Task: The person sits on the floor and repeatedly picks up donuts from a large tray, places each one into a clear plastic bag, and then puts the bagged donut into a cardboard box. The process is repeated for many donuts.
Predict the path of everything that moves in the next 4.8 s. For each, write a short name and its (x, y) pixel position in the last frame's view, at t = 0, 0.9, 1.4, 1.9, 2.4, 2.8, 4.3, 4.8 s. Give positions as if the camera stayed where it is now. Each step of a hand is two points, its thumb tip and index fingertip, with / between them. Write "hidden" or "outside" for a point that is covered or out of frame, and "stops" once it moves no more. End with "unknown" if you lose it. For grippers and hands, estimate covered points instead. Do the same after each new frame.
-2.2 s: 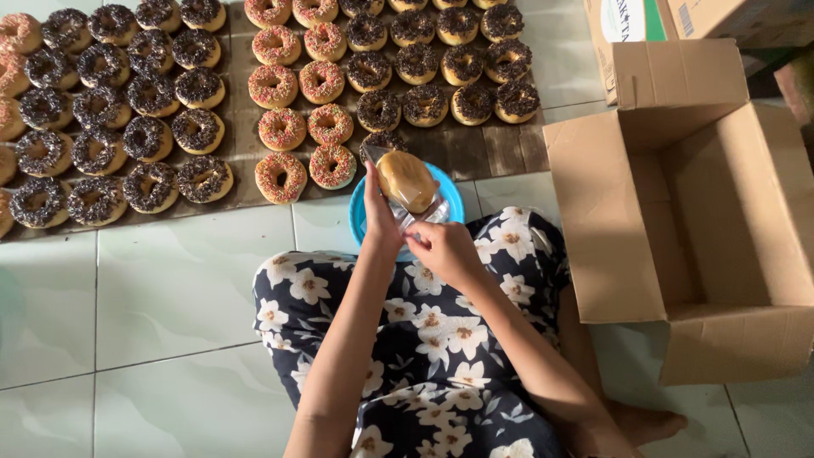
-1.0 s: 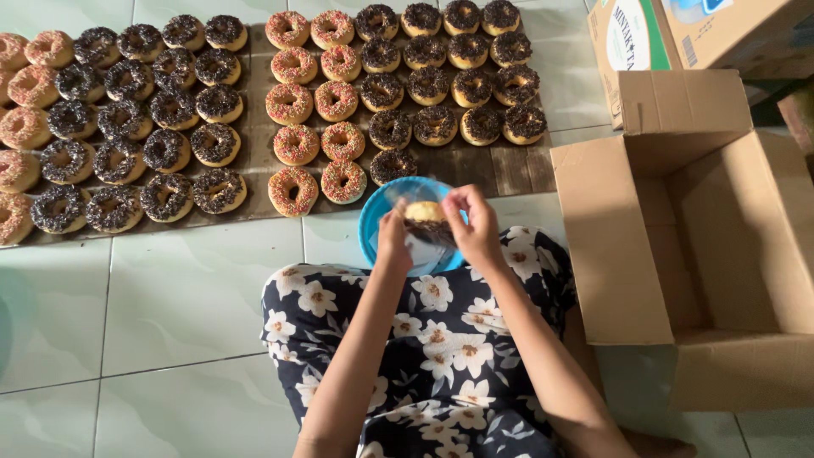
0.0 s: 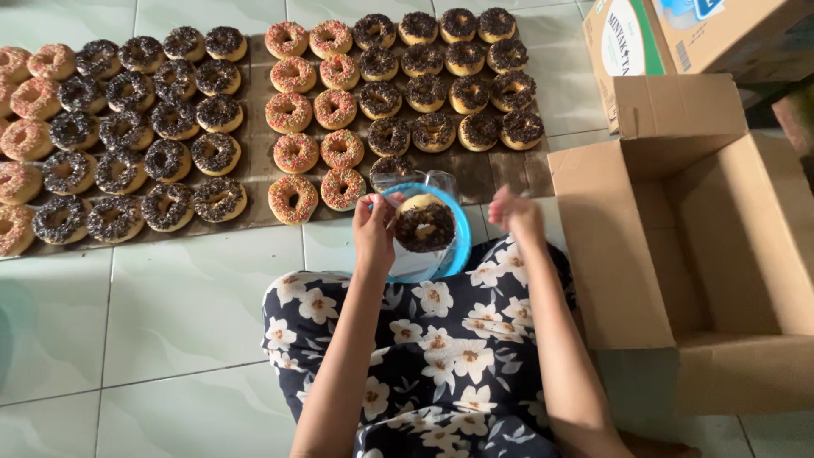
chocolate donut in clear bag: (424, 224) (428, 231) (432, 233) (429, 225) (451, 222) (451, 231) (625, 194) (644, 189)
left hand: (378, 198)/(380, 201) (388, 199)/(391, 205) (390, 195)/(392, 201) (396, 192)/(393, 196) (401, 196)/(399, 203) (409, 195)/(438, 197) (412, 243)/(399, 221) (406, 240)/(406, 243)
right hand: (498, 192)/(491, 204) (468, 198)/(476, 191) (466, 212)/(465, 206) (472, 214)/(465, 198) (484, 196)/(476, 198) (476, 189)/(471, 194) (618, 187)/(632, 184) (642, 142)/(647, 149)

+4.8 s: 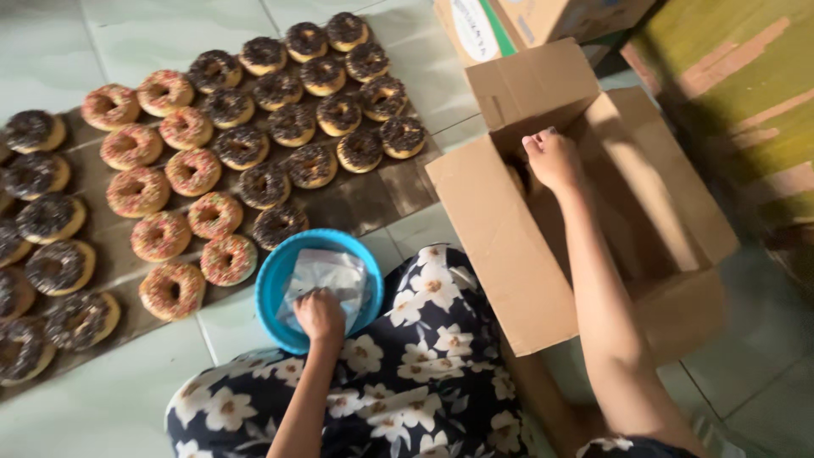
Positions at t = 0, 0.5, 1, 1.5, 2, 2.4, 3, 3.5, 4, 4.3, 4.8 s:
clear plastic bag: hidden (326, 291) (326, 299) (326, 295) (342, 300) (356, 283) (355, 293) (384, 302) (386, 292) (365, 305) (352, 284)
left hand: (328, 299)/(330, 302) (324, 304)/(318, 306) (306, 296)/(318, 284) (331, 291)/(328, 292) (356, 302)/(342, 299) (330, 264)/(334, 261) (347, 269)/(336, 274) (398, 308)/(394, 307) (324, 291)/(280, 281) (339, 274)/(350, 252) (317, 258)/(334, 253)
right hand: (526, 138)/(534, 141) (404, 250)/(412, 236) (560, 401)/(561, 408) (533, 399)/(544, 408) (352, 283)/(354, 265) (374, 261)/(379, 258) (340, 335)/(353, 310) (342, 336)/(335, 298) (354, 334)/(358, 267) (329, 373)/(330, 283) (322, 355)/(327, 279)

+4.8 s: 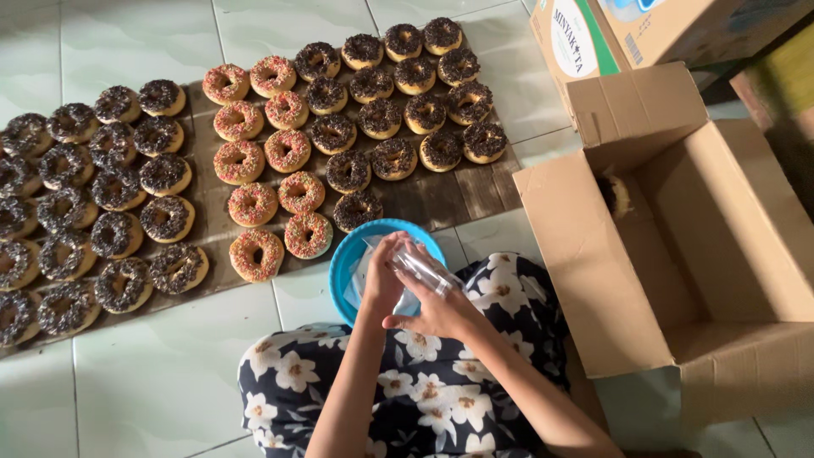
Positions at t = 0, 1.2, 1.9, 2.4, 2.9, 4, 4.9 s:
chocolate sprinkle donut: (393, 158) (385, 152) (436, 231) (419, 254) (403, 259) (402, 244) (381, 260)
clear plastic bag: (420, 267) (363, 256) (361, 201) (411, 236) (403, 246) (410, 235) (384, 255)
left hand: (389, 239)/(404, 236) (308, 228)/(324, 228) (310, 216)/(332, 211) (374, 240)/(370, 217) (371, 244)/(383, 225) (400, 259)/(404, 242) (341, 244)/(385, 231)
right hand: (387, 327)/(398, 258) (386, 167)/(392, 164) (478, 215)/(452, 217) (457, 245)/(439, 237) (416, 291)/(438, 246) (450, 250)/(448, 253) (394, 312)/(396, 305)

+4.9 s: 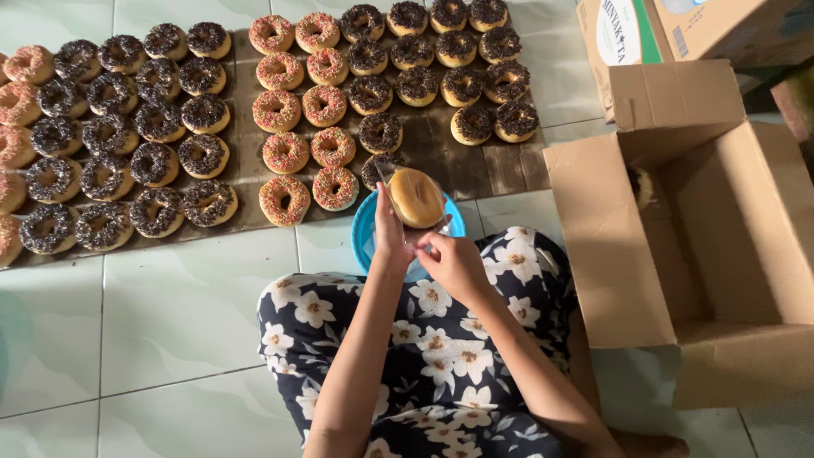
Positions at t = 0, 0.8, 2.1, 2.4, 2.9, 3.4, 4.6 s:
chocolate sprinkle donut: (416, 197) (394, 187) (440, 230) (446, 238) (451, 230) (454, 219) (708, 167)
clear plastic bag: (416, 200) (395, 193) (439, 223) (445, 227) (452, 219) (454, 221) (699, 170)
left hand: (377, 185)/(419, 180) (354, 178)/(397, 172) (410, 201)/(422, 212) (407, 195)/(413, 200) (412, 193)/(417, 199) (415, 195)/(408, 184) (464, 187)/(476, 192)
right hand: (418, 252)/(421, 246) (398, 245)/(398, 237) (460, 196)/(460, 196) (474, 211)/(472, 205) (487, 210)/(484, 202) (492, 207)/(481, 196) (683, 186)/(707, 178)

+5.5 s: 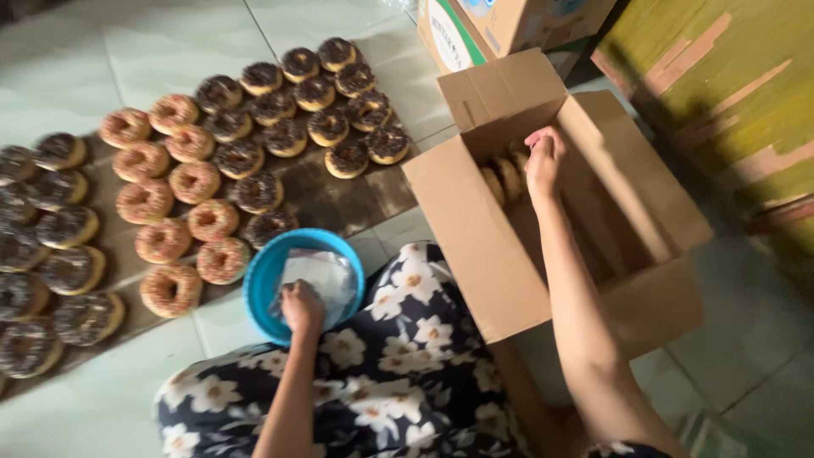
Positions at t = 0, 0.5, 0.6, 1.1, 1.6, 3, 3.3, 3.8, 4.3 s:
clear plastic bag: hidden hidden hidden hidden hidden (296, 262) (287, 261) (289, 270) (297, 240)
open cardboard box: (560, 201) (583, 232) (589, 234) (593, 232) (584, 210) stops
left hand: (315, 294)/(308, 290) (333, 322)/(326, 316) (344, 331)/(339, 325) (346, 374)/(348, 355) (67, 427)/(78, 404) (289, 249)/(302, 246) (276, 230)/(290, 231) (287, 227)/(299, 238) (293, 245)/(304, 236)
right hand: (540, 138)/(528, 143) (489, 236)/(502, 215) (488, 247)/(500, 229) (481, 231)/(488, 235) (398, 141)/(408, 151) (302, 255)/(307, 249) (286, 261)/(294, 242) (283, 274)/(282, 253) (280, 259)/(272, 231)

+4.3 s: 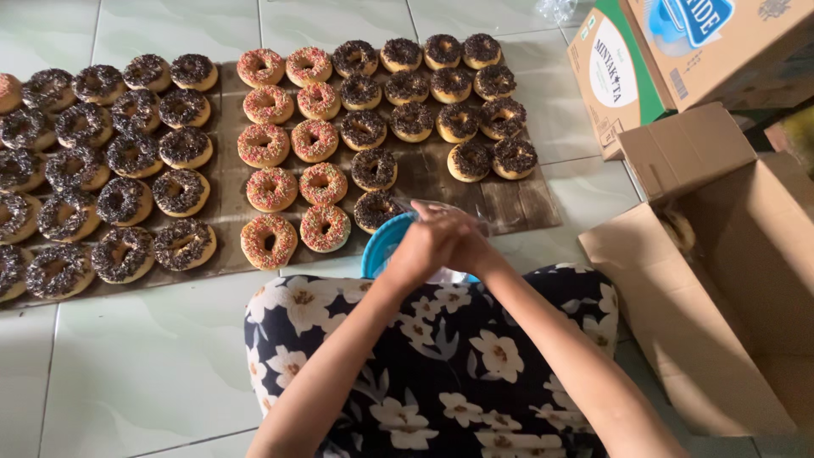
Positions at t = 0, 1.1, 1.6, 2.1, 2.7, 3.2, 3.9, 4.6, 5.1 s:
chocolate sprinkle donut: (514, 158) (514, 158) (512, 163) (499, 178) (482, 197) (444, 207) (428, 200) (423, 194) (444, 191)
clear plastic bag: (452, 223) (387, 189) (379, 196) (380, 193) (379, 188) (407, 189) (424, 198) (434, 197) (454, 195)
left hand: (461, 227)/(470, 222) (351, 159)/(366, 165) (351, 167)/(364, 175) (347, 165)/(360, 173) (329, 169)/(349, 174) (375, 174)/(357, 147) (413, 198)/(425, 192) (431, 206)/(426, 197) (447, 210)/(441, 201)
right hand: (419, 236)/(417, 208) (517, 169)/(554, 145) (501, 177)/(550, 150) (486, 194)/(534, 156) (504, 201)/(509, 166) (444, 227)/(488, 175) (438, 239)/(482, 190) (498, 209)/(476, 218) (486, 213)/(478, 213)

